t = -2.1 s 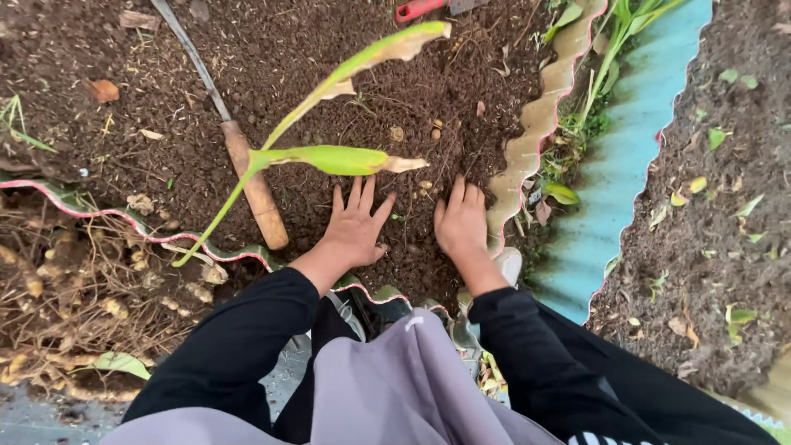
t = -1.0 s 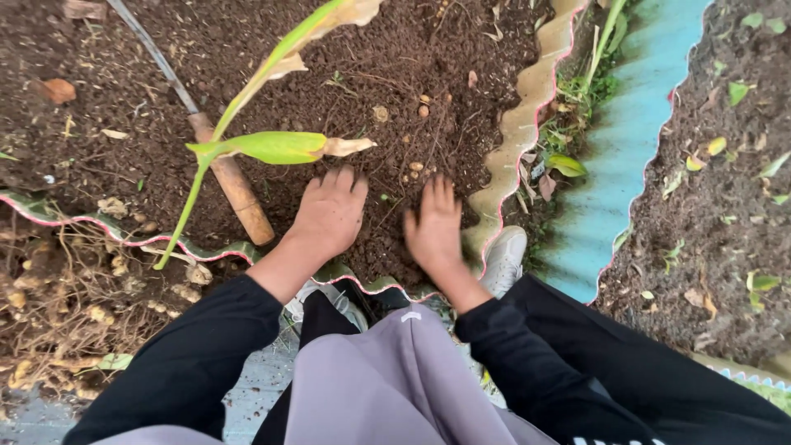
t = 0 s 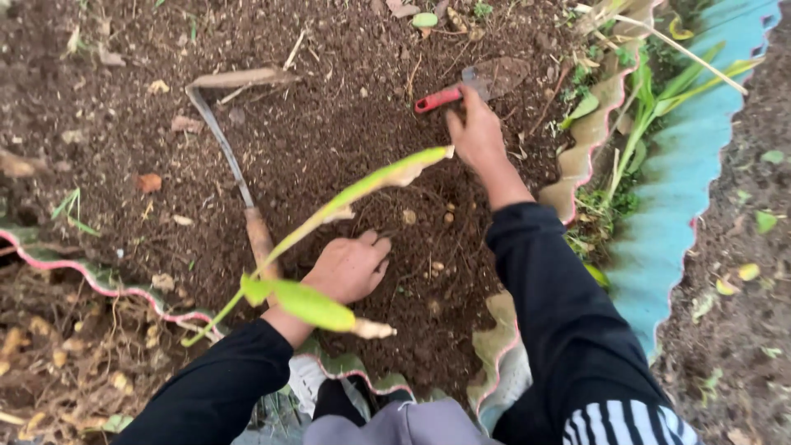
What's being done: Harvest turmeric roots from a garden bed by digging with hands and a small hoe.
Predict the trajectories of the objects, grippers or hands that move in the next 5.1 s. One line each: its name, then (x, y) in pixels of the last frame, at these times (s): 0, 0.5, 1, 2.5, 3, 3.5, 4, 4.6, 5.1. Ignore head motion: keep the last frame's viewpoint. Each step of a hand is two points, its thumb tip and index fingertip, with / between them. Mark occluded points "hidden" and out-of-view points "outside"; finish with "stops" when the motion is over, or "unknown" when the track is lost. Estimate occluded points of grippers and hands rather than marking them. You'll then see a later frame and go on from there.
trowel with red handle: (467, 88) (491, 88) (558, 179) (501, 178) (486, 149) (463, 192) (442, 190) (476, 171) (446, 193)
left hand: (383, 269)/(382, 253) (449, 192)/(446, 179) (416, 149)/(412, 134) (448, 195)/(427, 175) (411, 229)/(422, 205) (414, 237)/(424, 216) (428, 240)/(428, 224) (398, 199)/(391, 180) (384, 172)/(395, 166)
right hand: (451, 112)/(462, 84) (465, 80)/(468, 80) (571, 183)/(569, 156) (509, 175)/(501, 169) (494, 163)/(484, 149) (464, 195)/(458, 188) (446, 190)/(439, 183) (482, 176)/(467, 167) (456, 205)/(451, 196)

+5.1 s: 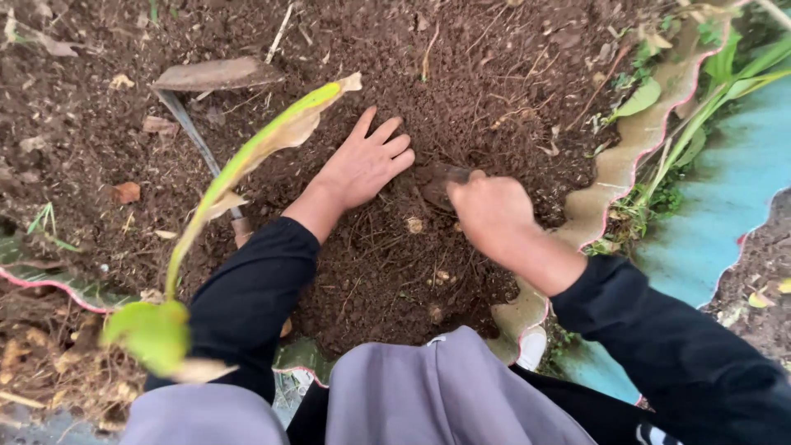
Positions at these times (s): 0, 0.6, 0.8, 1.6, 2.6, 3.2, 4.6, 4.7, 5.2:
small hoe with wooden handle: (222, 185) (222, 185) (222, 185) (222, 185) outside outside (569, 172) (529, 138) (394, 184)
trowel with red handle: (460, 192) (500, 76) (470, 37) stops
left hand: (388, 165)/(402, 157) (419, 115)/(412, 102) (439, 214)/(427, 173) (409, 249)/(406, 182) (95, 308)/(44, 311) outside (53, 370)/outside (75, 373)/outside (82, 352)/outside
right hand: (469, 211)/(464, 199) (516, 99)/(508, 75) (491, 145)/(488, 122) (435, 246)/(432, 184) (499, 276)/(492, 248) (440, 256)/(417, 240) (528, 223)/(533, 193) (494, 192)/(501, 168) (385, 215)/(387, 202)

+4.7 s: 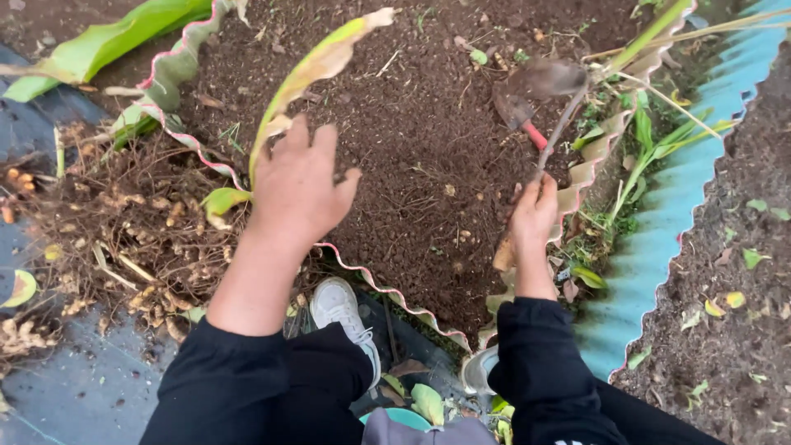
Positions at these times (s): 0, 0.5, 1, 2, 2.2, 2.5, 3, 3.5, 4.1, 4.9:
small hoe with wooden handle: (549, 148) (476, 168) (467, 181) (446, 192) (438, 178) (448, 195) (438, 200) (431, 210) (424, 216) (434, 209)
left hand: (351, 172)/(324, 129) (350, 170)/(323, 131) (364, 162)/(340, 139) (358, 162)/(338, 133) (361, 165)/(340, 131) (361, 165)/(342, 134) (364, 169)/(344, 134) (372, 165)/(355, 138) (377, 162)/(361, 135) (385, 162)/(369, 132)
right hand: (530, 181)/(532, 173) (461, 192)/(461, 190) (461, 204)/(466, 196) (449, 197)/(451, 205) (437, 192)/(437, 203) (451, 198)/(456, 203) (441, 206)/(445, 212) (424, 217)/(436, 217) (418, 230)/(427, 226) (422, 233)/(434, 228)

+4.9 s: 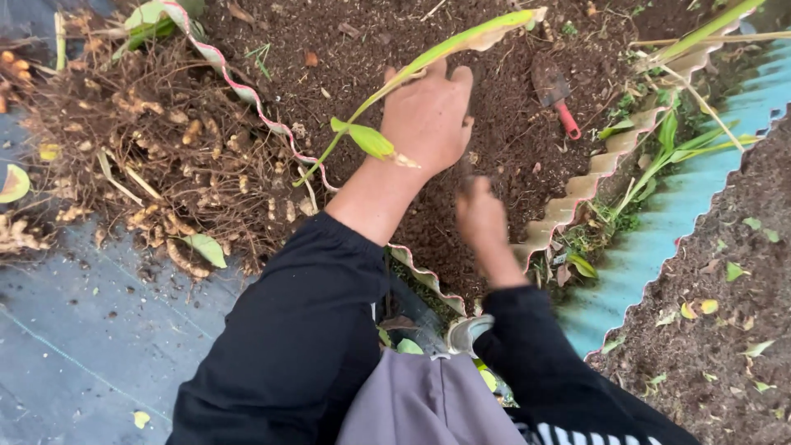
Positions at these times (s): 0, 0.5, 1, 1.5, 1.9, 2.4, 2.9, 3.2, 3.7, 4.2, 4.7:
small hoe with wooden handle: (467, 176) (467, 241) (617, 199) (564, 91) stops
soil-covered turmeric root clump: (478, 152) (478, 152) (478, 152) (478, 152) (483, 153) (483, 151) (481, 144) (480, 129) (473, 140) (473, 158) (471, 160)
left hand: (465, 123)/(455, 85) (468, 126)/(458, 79) (435, 141)/(423, 108) (479, 186)/(460, 135) (493, 170)/(470, 135) (476, 185)/(472, 145) (479, 181)/(465, 141) (475, 172)/(471, 151) (466, 166)/(462, 149) (455, 175)/(456, 158) (455, 184)/(449, 164)
right hand: (459, 200)/(471, 196) (472, 277)/(484, 265) (602, 234)/(618, 231) (478, 174)/(482, 142) (473, 182)/(479, 155) (474, 177)/(480, 154) (469, 142)/(477, 137) (470, 130)/(476, 132) (450, 130)/(457, 140) (472, 177)/(475, 160) (466, 194)/(468, 148)

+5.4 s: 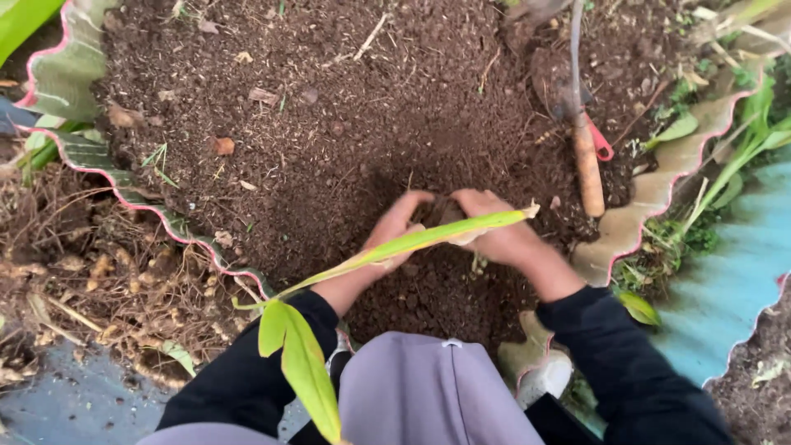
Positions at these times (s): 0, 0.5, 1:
soil-covered turmeric root clump: (441, 214) (480, 210) (475, 198)
left hand: (423, 226)/(429, 196) (350, 171)/(349, 126) (439, 216)/(423, 178)
right hand: (450, 240)/(454, 199) (478, 226)/(501, 180) (481, 170)/(497, 161)

